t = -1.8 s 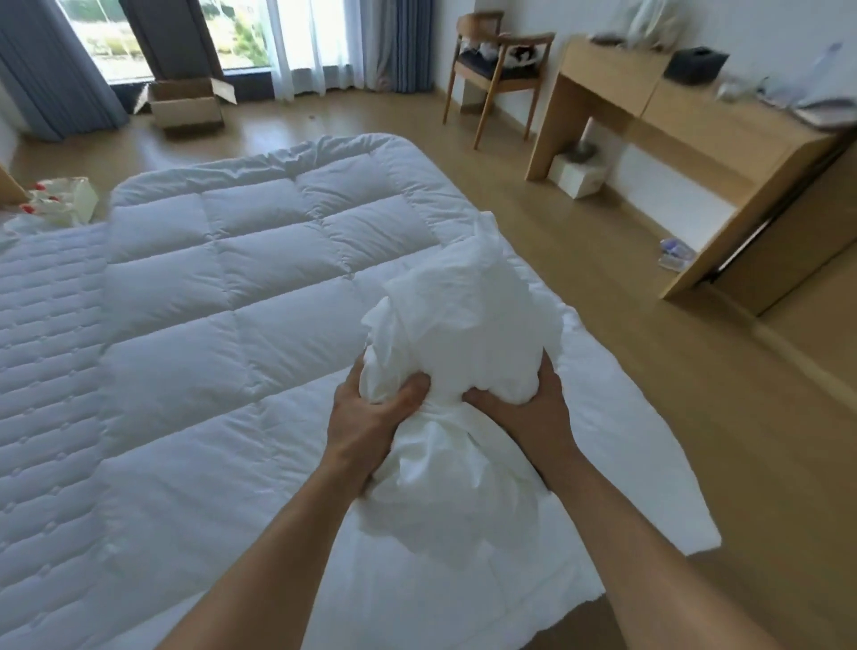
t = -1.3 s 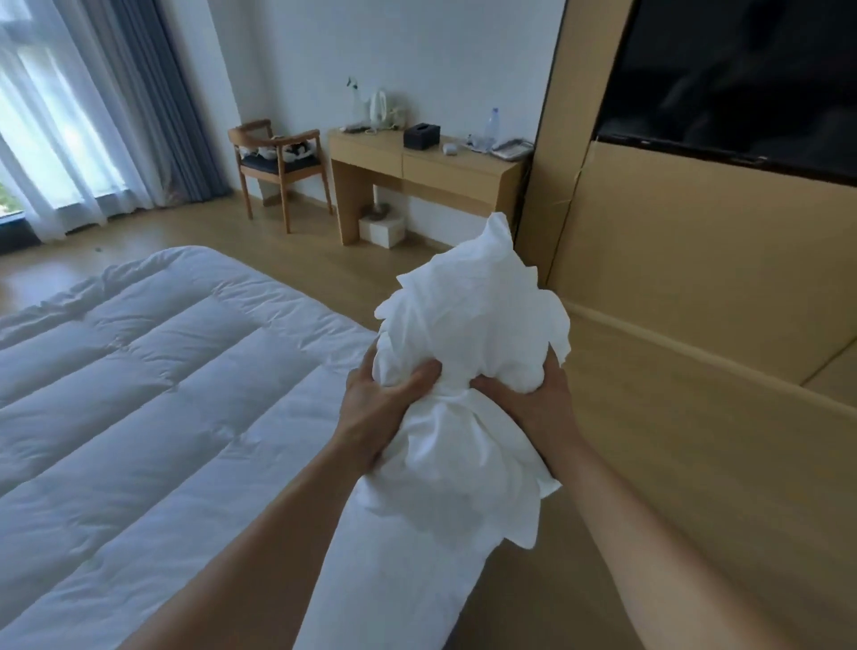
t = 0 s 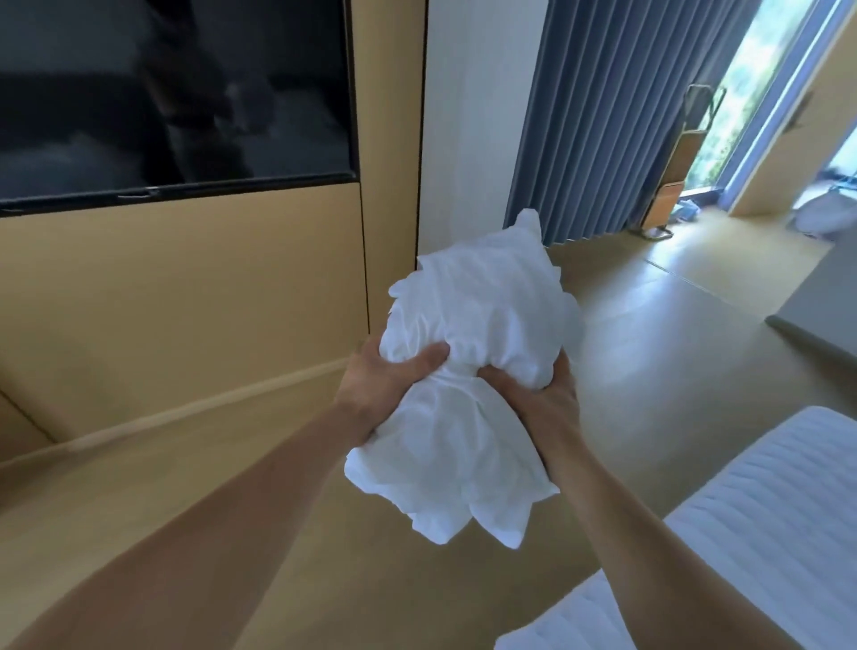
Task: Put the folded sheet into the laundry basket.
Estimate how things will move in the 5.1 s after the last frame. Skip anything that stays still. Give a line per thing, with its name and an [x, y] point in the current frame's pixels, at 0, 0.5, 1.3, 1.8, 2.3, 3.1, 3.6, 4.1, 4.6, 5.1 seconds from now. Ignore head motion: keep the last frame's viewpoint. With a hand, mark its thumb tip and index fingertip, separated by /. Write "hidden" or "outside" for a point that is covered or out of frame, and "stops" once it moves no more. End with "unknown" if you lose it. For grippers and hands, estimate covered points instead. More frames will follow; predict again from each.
bundled white sheet: [466, 375] [549, 238] [602, 182] [652, 164] [681, 149] [737, 139] [740, 131] [763, 129] [769, 125] [793, 126]
left hand: [449, 345]/[425, 336] [543, 211]/[517, 211] [599, 159]/[587, 163] [650, 143]/[635, 146] [680, 135]/[671, 135] [735, 125]/[725, 129] [740, 117]/[734, 119] [763, 115]/[753, 120] [768, 113]/[761, 118] [793, 114]/[787, 118]
right hand: [479, 366]/[539, 323] [562, 227]/[601, 216] [609, 172]/[644, 176] [661, 155]/[690, 160] [686, 140]/[714, 144] [743, 134]/[764, 135] [746, 126]/[769, 129] [768, 124]/[788, 127] [774, 120]/[790, 123] [798, 121]/[812, 126]

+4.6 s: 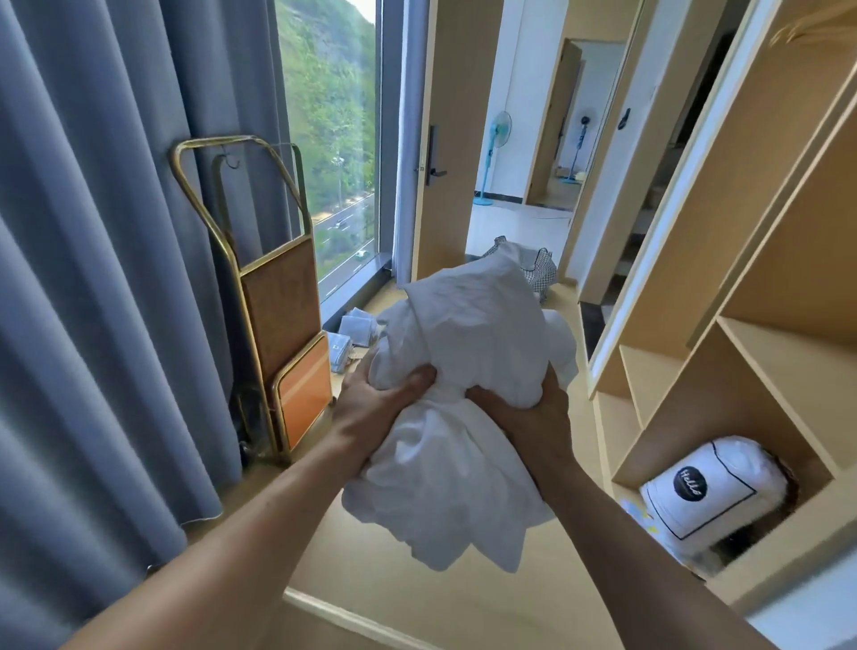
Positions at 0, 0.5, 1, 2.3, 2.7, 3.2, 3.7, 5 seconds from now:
bundled white sheet: [459, 402] [498, 260] [527, 202] [545, 158] [544, 150] [553, 148] [540, 158] [524, 211]
left hand: [434, 368]/[407, 353] [483, 259]/[466, 258] [511, 211]/[499, 211] [536, 170]/[533, 166] [540, 160]/[536, 160] [546, 160]/[543, 159] [532, 183]/[529, 184] [505, 242]/[505, 243]
right hand: [473, 389]/[522, 351] [504, 277]/[533, 274] [525, 222]/[546, 222] [544, 171]/[557, 172] [545, 166]/[559, 166] [551, 165]/[562, 166] [537, 183]/[548, 188] [521, 242]/[524, 243]

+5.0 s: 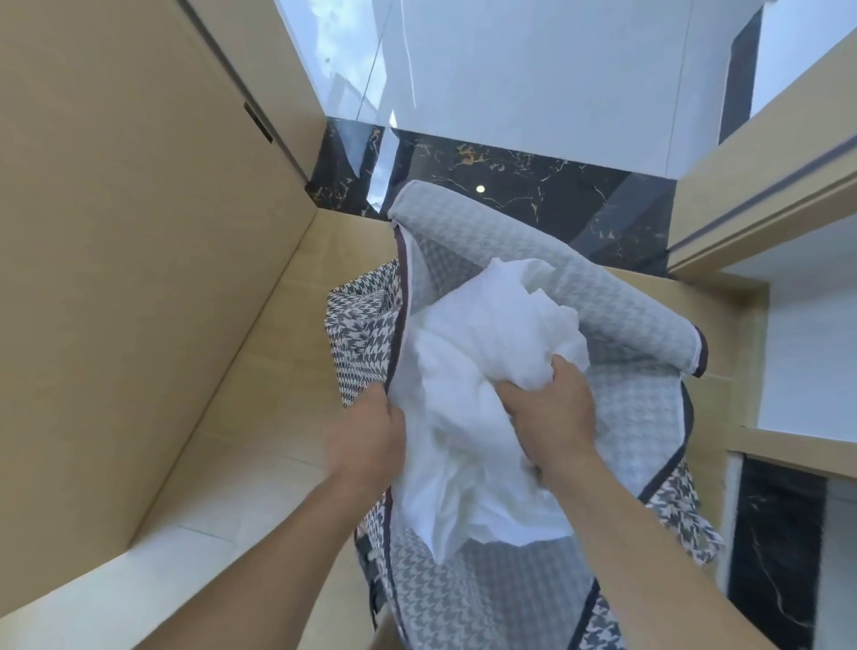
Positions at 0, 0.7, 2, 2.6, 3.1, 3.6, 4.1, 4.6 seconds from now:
bundled white sheet: [482, 402] [500, 380] stops
houndstooth fabric laundry basket: [516, 429] [495, 428] [499, 417] [492, 446] [499, 394] [494, 368] [498, 351] [502, 349]
left hand: [381, 396]/[382, 409] [362, 346]/[379, 349] [225, 341]/[237, 380] [263, 339]/[226, 335] [323, 318]/[311, 332] [324, 178]/[303, 225] [302, 225]/[309, 227] [240, 179]/[269, 159]
right hand: [496, 384]/[516, 377] [596, 451]/[693, 425] outside [710, 398]/[767, 406] [810, 272]/outside [712, 114]/[722, 161] [757, 130]/[789, 60] outside

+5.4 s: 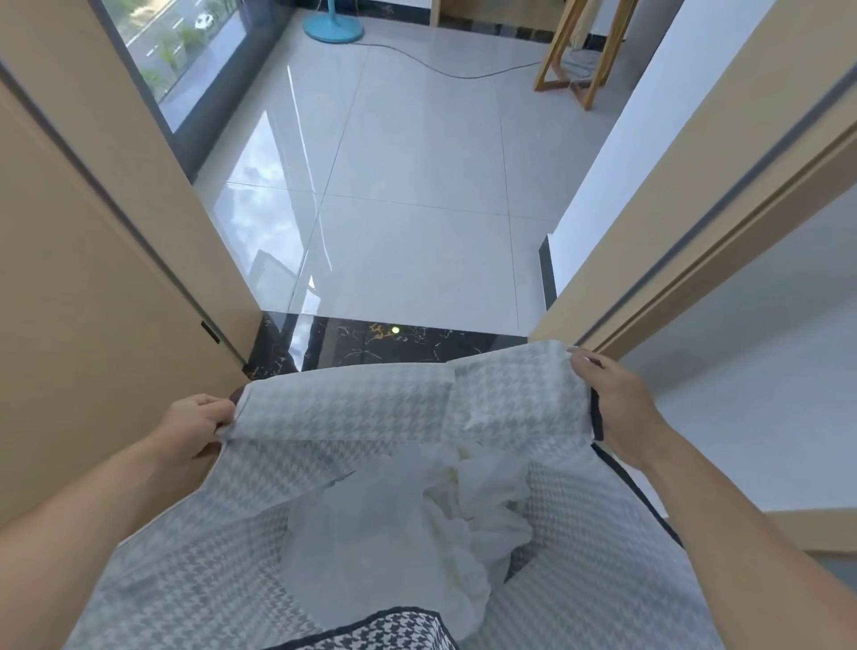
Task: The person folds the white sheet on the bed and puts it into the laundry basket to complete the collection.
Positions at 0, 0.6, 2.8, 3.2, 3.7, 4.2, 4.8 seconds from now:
bundled white sheet: [408, 529] [408, 529] [408, 529] [408, 529] [379, 529] [381, 523] [388, 527]
houndstooth fabric laundry basket: [408, 509] [414, 505] [398, 522] [384, 512] [399, 518] [393, 528] [391, 544]
left hand: [226, 427]/[231, 425] [272, 401]/[273, 392] [231, 493]/[222, 417] [244, 479]/[242, 407] [245, 488]/[253, 423] [227, 471]/[229, 410] [234, 476]/[226, 419]
right hand: [568, 355]/[549, 356] [561, 342]/[549, 360] outside [360, 617]/[374, 509] [412, 473]/[414, 460] [402, 552]/[406, 504] [485, 563]/[493, 574]

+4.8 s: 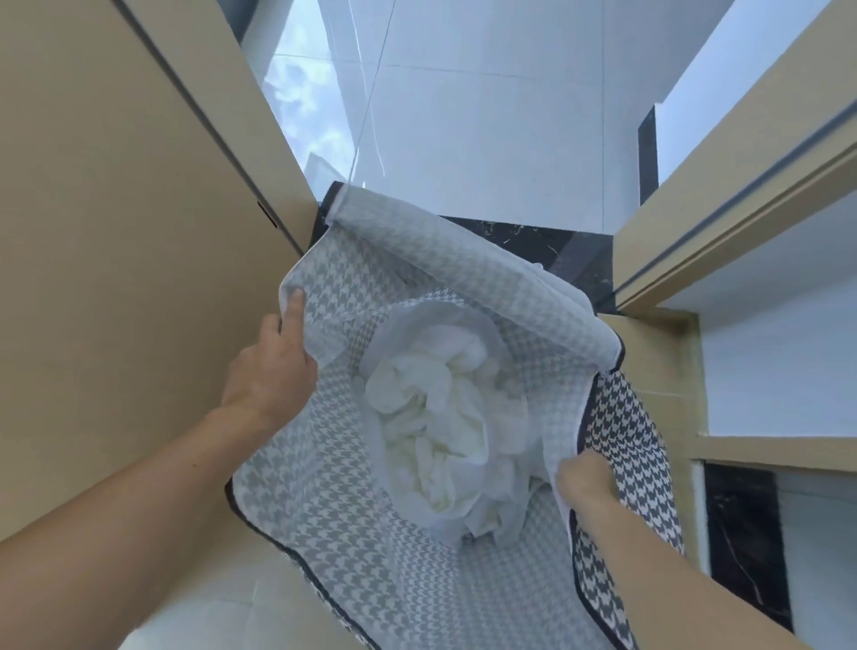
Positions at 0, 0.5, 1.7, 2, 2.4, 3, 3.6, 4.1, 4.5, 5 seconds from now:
houndstooth fabric laundry basket: [455, 436] [458, 403] [481, 448] [468, 450] [468, 450] [468, 450] hidden hidden hidden hidden
left hand: [300, 347]/[288, 285] [220, 316]/[224, 241] [293, 330]/[267, 253] [326, 327]/[302, 244] [463, 236]/[425, 51] unknown
right hand: [562, 461]/[570, 473] [823, 339]/[789, 371] [699, 356]/[754, 326] [674, 357]/[712, 316] [824, 326]/outside unknown

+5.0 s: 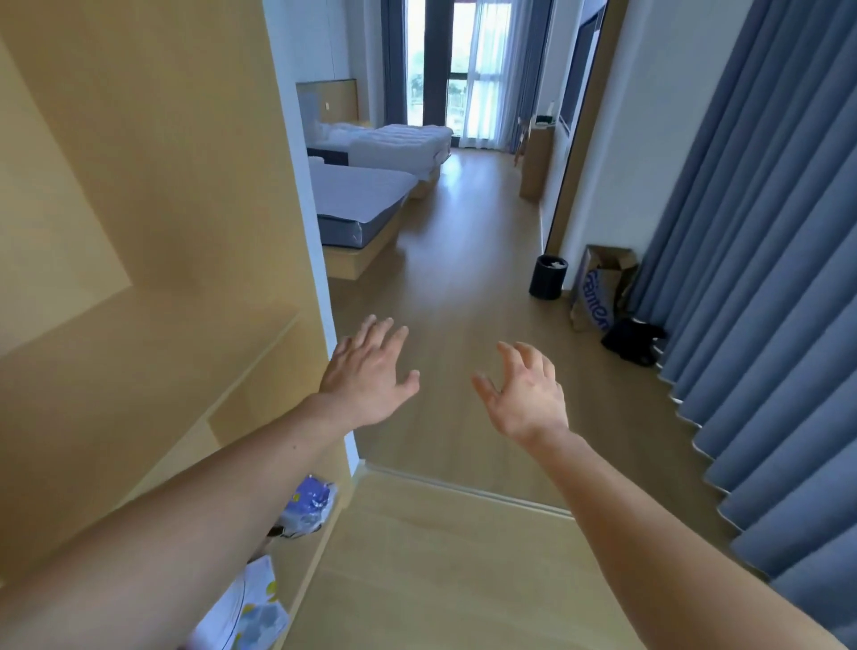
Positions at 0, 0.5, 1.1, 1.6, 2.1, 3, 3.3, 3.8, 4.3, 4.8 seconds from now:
left hand: [416, 367]/[402, 321] [446, 254]/[439, 233] [468, 217]/[460, 208] [456, 197]/[449, 192] [466, 178]/[460, 175] [461, 149]/[457, 148] [472, 142]/[467, 140] [474, 134]/[469, 132] [466, 126]/[462, 125] [453, 119]/[447, 122]
right hand: [477, 372]/[502, 342] [480, 256]/[497, 242] [492, 216]/[502, 211] [473, 193]/[480, 191] [477, 177]/[483, 177] [473, 149]/[477, 149] [481, 143]/[484, 144] [481, 134]/[483, 134] [472, 126]/[473, 126] [458, 121]/[456, 120]

